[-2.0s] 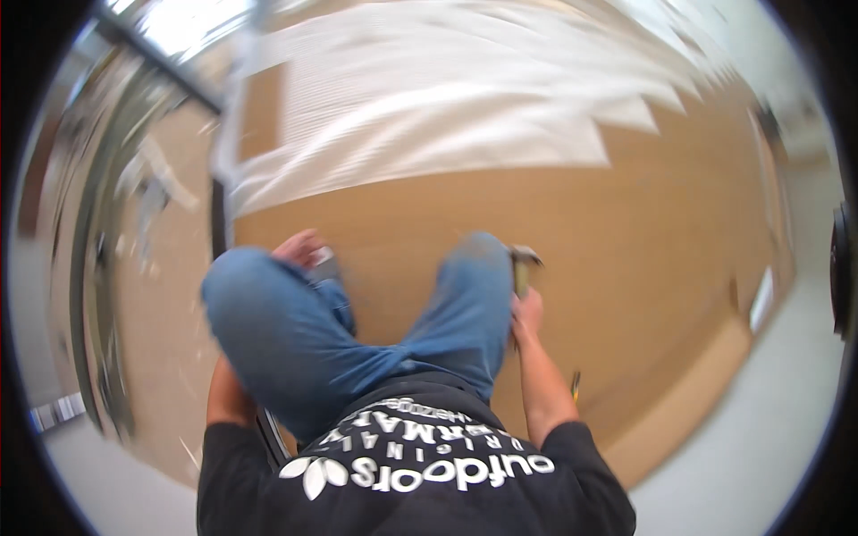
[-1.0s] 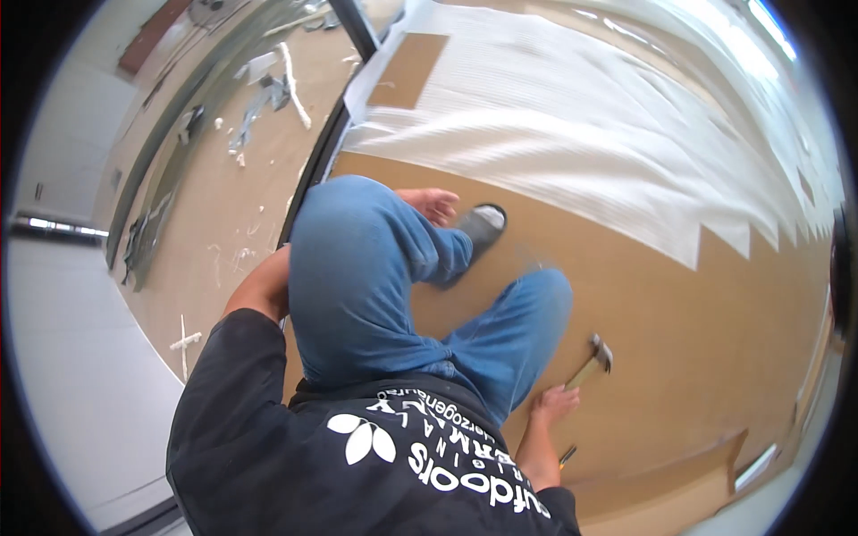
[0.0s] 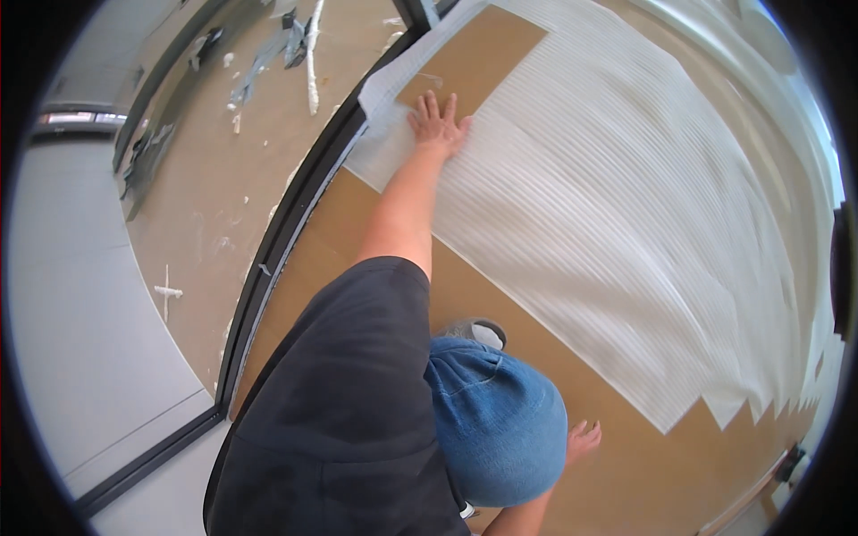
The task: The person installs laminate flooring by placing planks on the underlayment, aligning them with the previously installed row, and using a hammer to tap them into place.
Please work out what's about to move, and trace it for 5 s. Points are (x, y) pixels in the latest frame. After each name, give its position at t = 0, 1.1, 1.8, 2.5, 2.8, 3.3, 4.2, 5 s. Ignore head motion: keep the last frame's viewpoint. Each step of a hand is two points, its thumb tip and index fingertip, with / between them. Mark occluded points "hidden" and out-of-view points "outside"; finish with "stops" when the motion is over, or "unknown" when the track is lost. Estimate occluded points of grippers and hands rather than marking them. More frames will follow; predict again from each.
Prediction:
claw hammer with yellowish handle: hidden (561, 453) (543, 469) (529, 480) (539, 505) (541, 520) stops
short laminate offcut: (475, 60) (523, 38) (535, 37) stops
white foam underlayment sheet: (617, 201) (601, 198) (632, 207) (691, 293) stops
left hand: (468, 120)/(449, 94) (517, 69)/(497, 45) (514, 177)/(514, 144) (528, 214)/(541, 191) (557, 245)/(570, 222) (568, 219)/(574, 195) outside/(577, 527) (590, 533)/(612, 521)
right hand: (585, 422)/(598, 422) (616, 327)/(636, 319) (605, 329)/(626, 318) (502, 459)/(515, 466) (523, 482)/(524, 485) (443, 518)/(441, 506) (537, 531)/(537, 522) outside

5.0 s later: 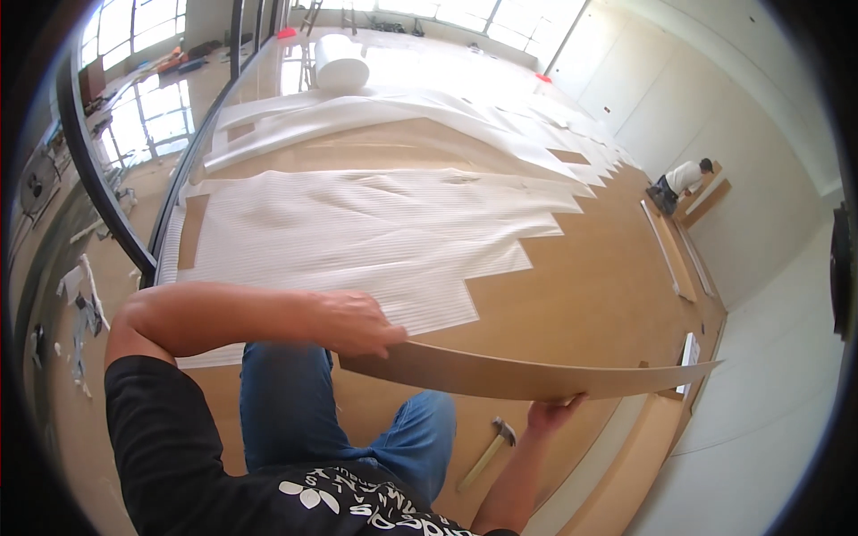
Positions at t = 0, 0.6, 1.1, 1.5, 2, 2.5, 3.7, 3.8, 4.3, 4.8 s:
long laminate floor plank: (536, 381) (632, 194) (309, 331) (394, 354) (406, 339) (401, 336) (418, 322) (417, 323) (386, 329) (373, 342)
left hand: (376, 357)/(376, 338) (522, 161)/(477, 51) (235, 348)/(247, 347) (286, 368)/(278, 353) (304, 353)/(283, 355) (283, 332)/(265, 342) (280, 322)/(259, 332) (280, 324)/(261, 334) (281, 329)/(264, 337) (292, 327)/(276, 339)
right hand: (585, 394)/(577, 373) (593, 278)/(598, 267) (423, 311)/(442, 315) (394, 336)/(414, 341) (484, 348)/(495, 353) (453, 354)/(446, 361) (452, 347)/(444, 360) (449, 348)/(443, 364) (449, 348)/(447, 363) (454, 346)/(454, 361)

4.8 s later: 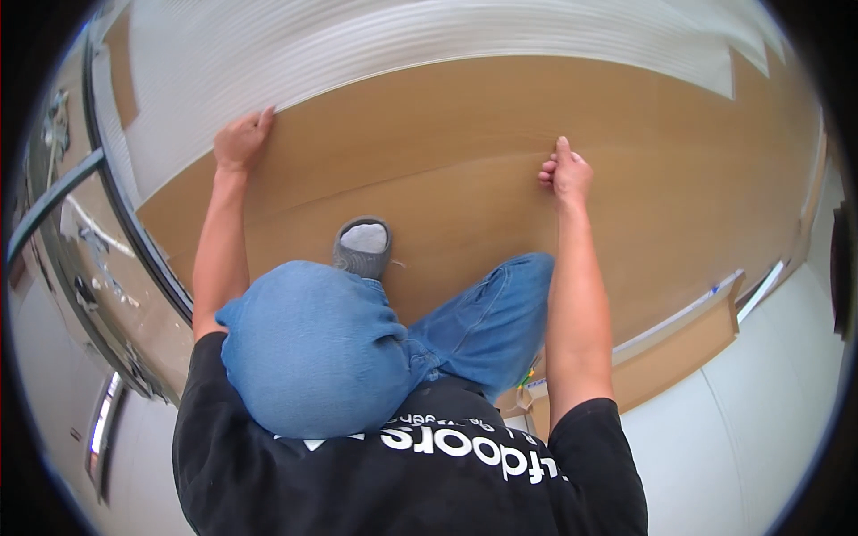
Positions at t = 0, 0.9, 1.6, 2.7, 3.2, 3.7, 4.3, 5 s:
claw hammer with yellowish handle: hidden hidden hidden (607, 325) (590, 315) (605, 330) stops
long laminate floor plank: (416, 121) (374, 121) (395, 115) (448, 93) (374, 105) (388, 127) (360, 127) (368, 129)
left hand: (273, 108)/(257, 131) (290, 88)/(291, 116) (292, 99)/(281, 109) (292, 147)/(290, 100) (319, 128)/(318, 76) (335, 126)/(334, 95) (158, 130)/(148, 131) (133, 170)/(117, 181)
right hand: (561, 136)/(553, 158) (579, 130)/(574, 146) (555, 131)/(560, 150) (608, 291)/(610, 290) (587, 278)/(582, 284) (604, 153)/(614, 142) (386, 87)/(406, 80) (388, 84)/(408, 77)

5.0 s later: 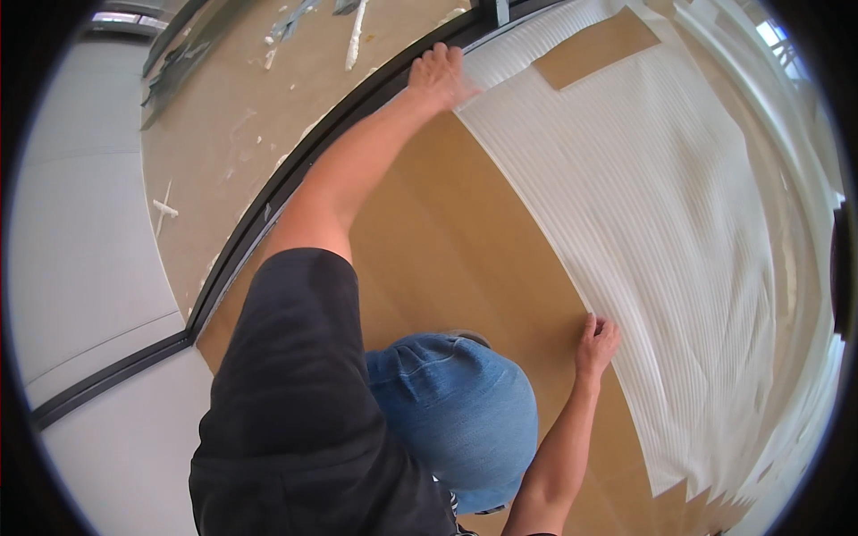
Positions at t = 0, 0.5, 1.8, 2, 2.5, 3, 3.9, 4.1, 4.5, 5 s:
long laminate floor plank: (552, 308) (549, 310) (580, 385) (585, 400) (566, 352) (534, 318) (527, 288) (532, 289) (532, 281) (522, 279)
left hand: (471, 80)/(456, 57) (423, 39)/(422, 32) (495, 220)/(520, 200) (492, 215)/(516, 193) (490, 226)/(518, 196) (493, 244)/(518, 213) (523, 183)/(500, 183) stops
right hand: (591, 315)/(596, 322) (588, 316)/(591, 322) (570, 393)/(590, 406) (558, 411)/(580, 425) (559, 415)/(581, 428) (567, 413)/(587, 422) (471, 323)/(499, 300) unknown

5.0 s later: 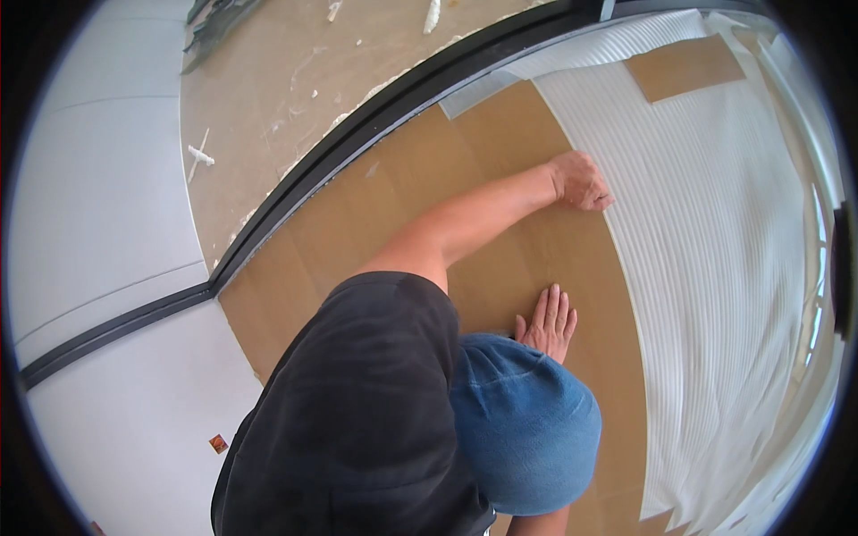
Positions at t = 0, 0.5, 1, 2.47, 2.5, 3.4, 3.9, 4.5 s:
long laminate floor plank: (590, 295) (603, 305) (614, 309) (623, 371) (623, 371) (587, 248) (576, 259) (583, 268)
left hand: (609, 196)/(584, 192) (565, 100)/(542, 100) (561, 93)/(535, 91) (501, 150)/(502, 124) (503, 154)/(505, 127) (553, 131)/(549, 95) (589, 146)/(589, 131) (513, 191)/(519, 189)
right hand: (521, 317)/(547, 291) (511, 311)/(544, 283) (493, 278)/(522, 246) (516, 481)/(504, 488) (523, 483)/(513, 492) (604, 225)/(628, 219) (593, 225)/(613, 221) (602, 229)/(622, 225)

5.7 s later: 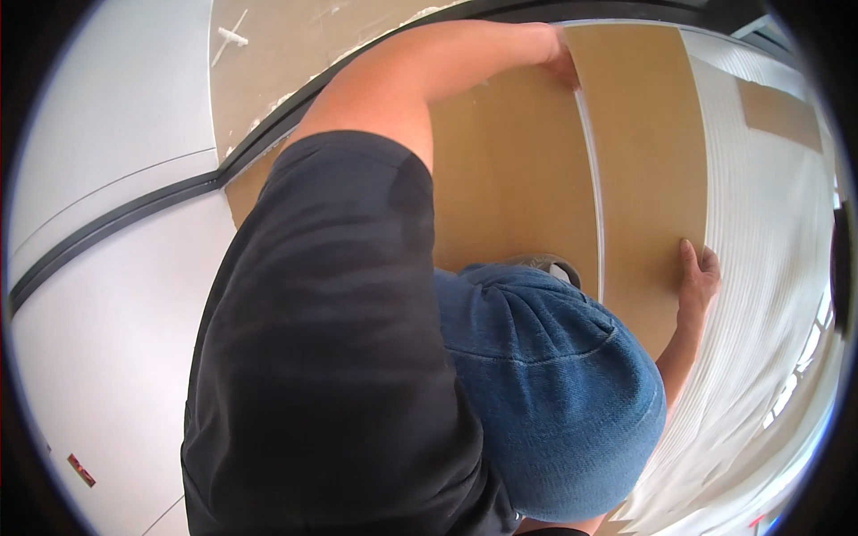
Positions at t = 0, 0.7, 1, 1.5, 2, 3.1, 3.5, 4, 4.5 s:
long laminate floor plank: (646, 275) (651, 278) (639, 270) (636, 268) (627, 266) (629, 266) (645, 296) (623, 364) (644, 327)
white foam underlayment sheet: (764, 281) (764, 281) (764, 281) (764, 281) (775, 281) (783, 306) stops
left hand: (603, 81)/(617, 73) (584, 76)/(583, 72) outside (609, 27)/(607, 30) outside (685, 182)/(667, 171) (680, 182)/(668, 165) (668, 141)/(654, 129) (678, 166)/(664, 153)
right hand: (685, 240)/(689, 244) (691, 251)/(694, 255) (677, 240)/(683, 245) (672, 242)/(682, 245) (663, 233)/(678, 235) (665, 235)/(678, 238) (651, 251)/(680, 243) (651, 239)/(666, 250) (657, 261)/(677, 266)

